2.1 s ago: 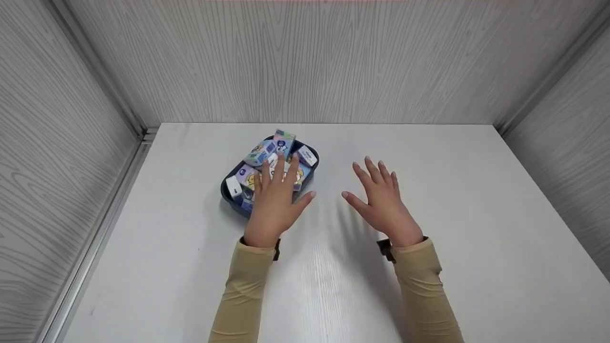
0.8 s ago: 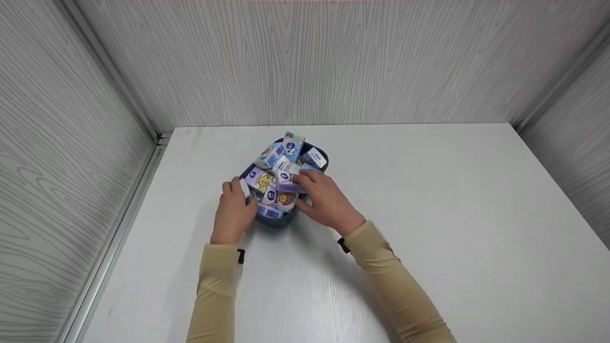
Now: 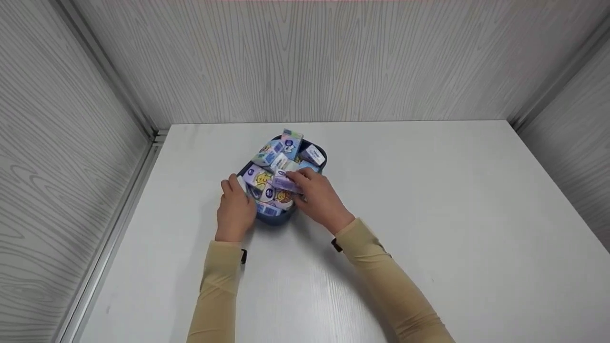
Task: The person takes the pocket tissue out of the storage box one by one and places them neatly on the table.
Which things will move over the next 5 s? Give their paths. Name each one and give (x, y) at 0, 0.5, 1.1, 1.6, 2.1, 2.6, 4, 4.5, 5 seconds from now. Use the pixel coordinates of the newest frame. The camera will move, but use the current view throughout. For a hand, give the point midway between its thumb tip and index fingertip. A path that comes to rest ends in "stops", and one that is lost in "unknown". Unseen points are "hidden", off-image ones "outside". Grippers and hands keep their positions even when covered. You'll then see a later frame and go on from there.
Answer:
purple tissue pack with white cat: (288, 181) (318, 171) (343, 197) (340, 192) (335, 171) (335, 171) hidden (340, 171) (340, 171)
purple tissue pack with brown character: (313, 155) (313, 155) (313, 155) (313, 155) (313, 155) (313, 155) (312, 152) (334, 143) (367, 155)
right hand: (285, 180) (320, 168) (346, 192) (341, 191) (336, 171) (338, 168) (315, 146) (338, 141) (370, 154)

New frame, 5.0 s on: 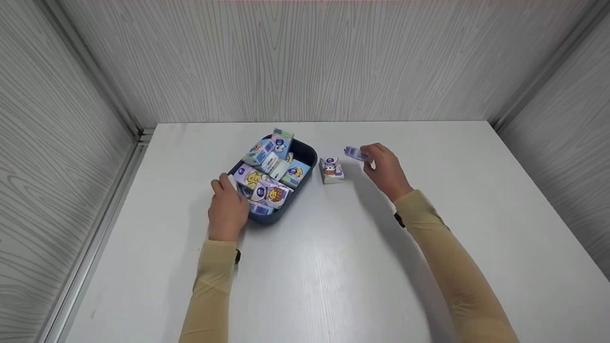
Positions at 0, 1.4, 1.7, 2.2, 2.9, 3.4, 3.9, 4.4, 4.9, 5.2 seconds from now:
purple tissue pack with brown character: (357, 154) (350, 165) stops
purple tissue pack with lion: (270, 194) (270, 194) (270, 194) (270, 194) (270, 194) (267, 194) (266, 194) (306, 151) (363, 152) (380, 161)
right hand: (359, 153) (347, 167) (346, 168) (343, 168) (279, 180) (265, 187) (264, 182) (306, 146) (362, 145) (378, 153)

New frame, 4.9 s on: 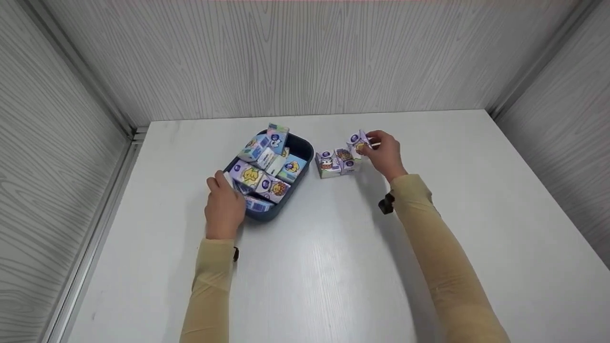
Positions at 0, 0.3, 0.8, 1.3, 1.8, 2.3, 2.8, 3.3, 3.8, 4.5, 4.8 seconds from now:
purple tissue pack with lion: (359, 145) (376, 153) (370, 157) stops
purple tissue pack with lion: (273, 189) (273, 189) (273, 189) (273, 189) (273, 189) (273, 189) (268, 187) (267, 187) (275, 165) (373, 141) (393, 154)
right hand: (359, 138) (375, 145) (372, 150) (366, 151) (347, 142) (284, 163) (267, 182) (263, 180) (274, 155) (372, 133) (396, 143)

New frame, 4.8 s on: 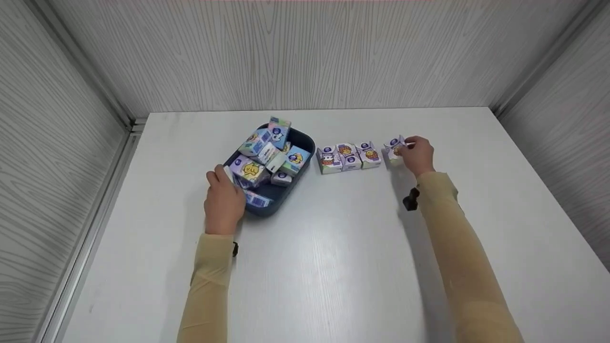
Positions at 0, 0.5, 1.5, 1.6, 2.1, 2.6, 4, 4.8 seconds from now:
purple tissue pack with lion: (396, 151) (394, 154) (383, 149) stops
blue tissue pack with yellow character: (295, 159) (295, 159) (295, 159) (295, 159) (295, 159) (293, 159) (302, 143) (403, 143)
right hand: (399, 139) (397, 145) (379, 136) (376, 134) (327, 137) (289, 150) (295, 137) (398, 138)

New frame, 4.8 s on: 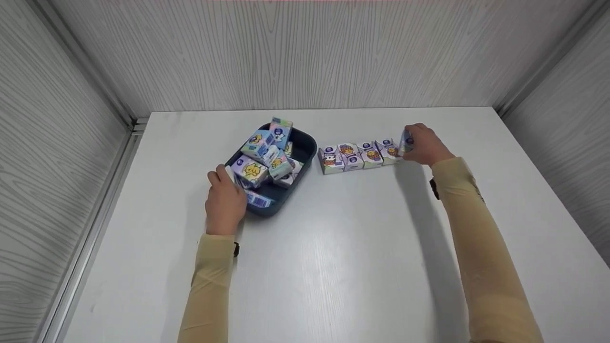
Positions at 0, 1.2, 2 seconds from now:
right hand: (401, 138) (397, 143) (346, 134)

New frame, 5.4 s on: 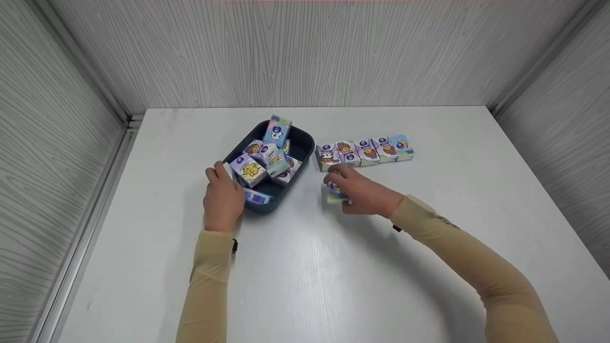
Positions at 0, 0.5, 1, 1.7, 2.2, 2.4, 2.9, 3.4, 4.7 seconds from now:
blue tissue pack with pastel edges: (335, 190) (336, 189) (332, 180) (334, 176) stops
blue tissue pack with white label: (276, 163) (276, 163) (276, 163) (276, 163) (277, 165) (277, 166) (277, 167) (287, 160) (357, 180)
right hand: (329, 189) (333, 190) (330, 183) (303, 163) (274, 161) (271, 163) (275, 161) (287, 161) (358, 184)

